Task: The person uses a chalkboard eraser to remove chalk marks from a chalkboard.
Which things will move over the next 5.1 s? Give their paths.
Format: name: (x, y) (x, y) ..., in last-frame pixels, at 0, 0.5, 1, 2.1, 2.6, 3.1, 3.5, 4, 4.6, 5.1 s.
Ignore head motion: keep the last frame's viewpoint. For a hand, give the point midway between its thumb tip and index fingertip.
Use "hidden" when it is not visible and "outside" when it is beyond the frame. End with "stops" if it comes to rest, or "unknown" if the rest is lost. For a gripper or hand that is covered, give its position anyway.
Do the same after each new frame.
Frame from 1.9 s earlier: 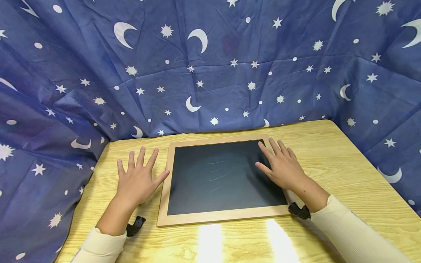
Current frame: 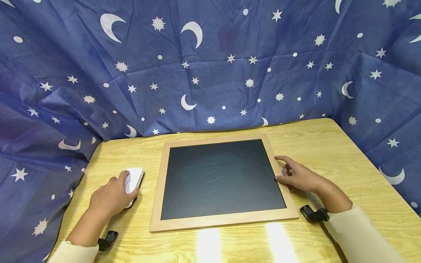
white chalkboard eraser: (133, 185) (147, 173) (164, 168) (181, 165) (191, 164) (202, 162) (214, 160) (204, 161) (175, 172) (183, 168)
left hand: (131, 181) (145, 172) (162, 167) (180, 166) (191, 165) (202, 163) (214, 160) (204, 162) (174, 172) (183, 169)

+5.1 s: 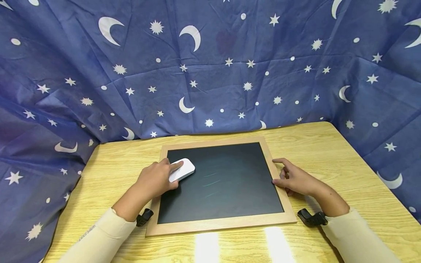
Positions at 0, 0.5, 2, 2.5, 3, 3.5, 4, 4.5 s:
white chalkboard eraser: (180, 171) (202, 163) (169, 175) (184, 170) (212, 163) (202, 166) (176, 176) (176, 176)
left hand: (180, 172) (203, 164) (168, 177) (184, 171) (212, 164) (202, 168) (175, 178) (175, 177)

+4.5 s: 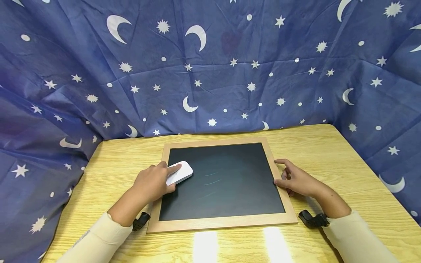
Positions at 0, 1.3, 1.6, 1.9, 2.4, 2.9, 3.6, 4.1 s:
white chalkboard eraser: (178, 174) (196, 166) (183, 172) (180, 174) (190, 171) (209, 168) (190, 172) (178, 176)
left hand: (178, 175) (196, 167) (183, 173) (179, 175) (190, 174) (208, 170) (189, 175) (177, 178)

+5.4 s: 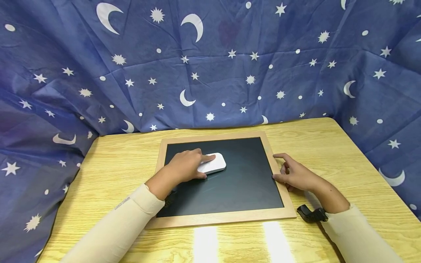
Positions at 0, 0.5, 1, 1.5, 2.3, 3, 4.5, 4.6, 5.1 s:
white chalkboard eraser: (210, 164) (187, 169) (186, 168) (208, 163) (183, 170) (190, 166) (174, 180) (174, 180) (193, 176)
left hand: (209, 168) (186, 172) (185, 172) (208, 165) (182, 173) (189, 169) (173, 184) (174, 183) (192, 180)

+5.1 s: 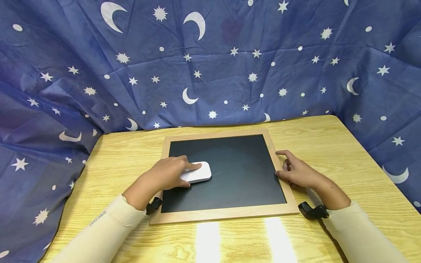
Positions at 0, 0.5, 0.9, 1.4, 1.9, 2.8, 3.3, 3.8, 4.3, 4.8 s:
white chalkboard eraser: (195, 173) (218, 166) (206, 168) (181, 176) (189, 172) (212, 166) (184, 174) (191, 171) (222, 163) (210, 168)
left hand: (195, 177) (217, 169) (206, 172) (180, 180) (189, 176) (212, 169) (184, 177) (191, 175) (221, 166) (208, 172)

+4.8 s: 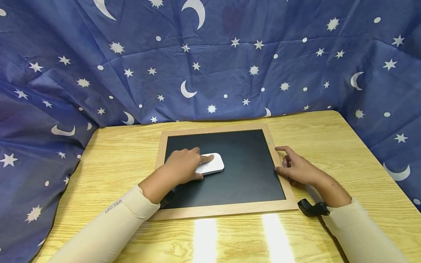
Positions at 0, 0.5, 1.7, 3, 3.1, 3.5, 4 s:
white chalkboard eraser: (209, 164) (178, 177) (213, 162) (191, 181) (197, 181) (224, 172) (210, 176)
left hand: (207, 169) (178, 181) (212, 165) (191, 186) (196, 185) (223, 176) (209, 181)

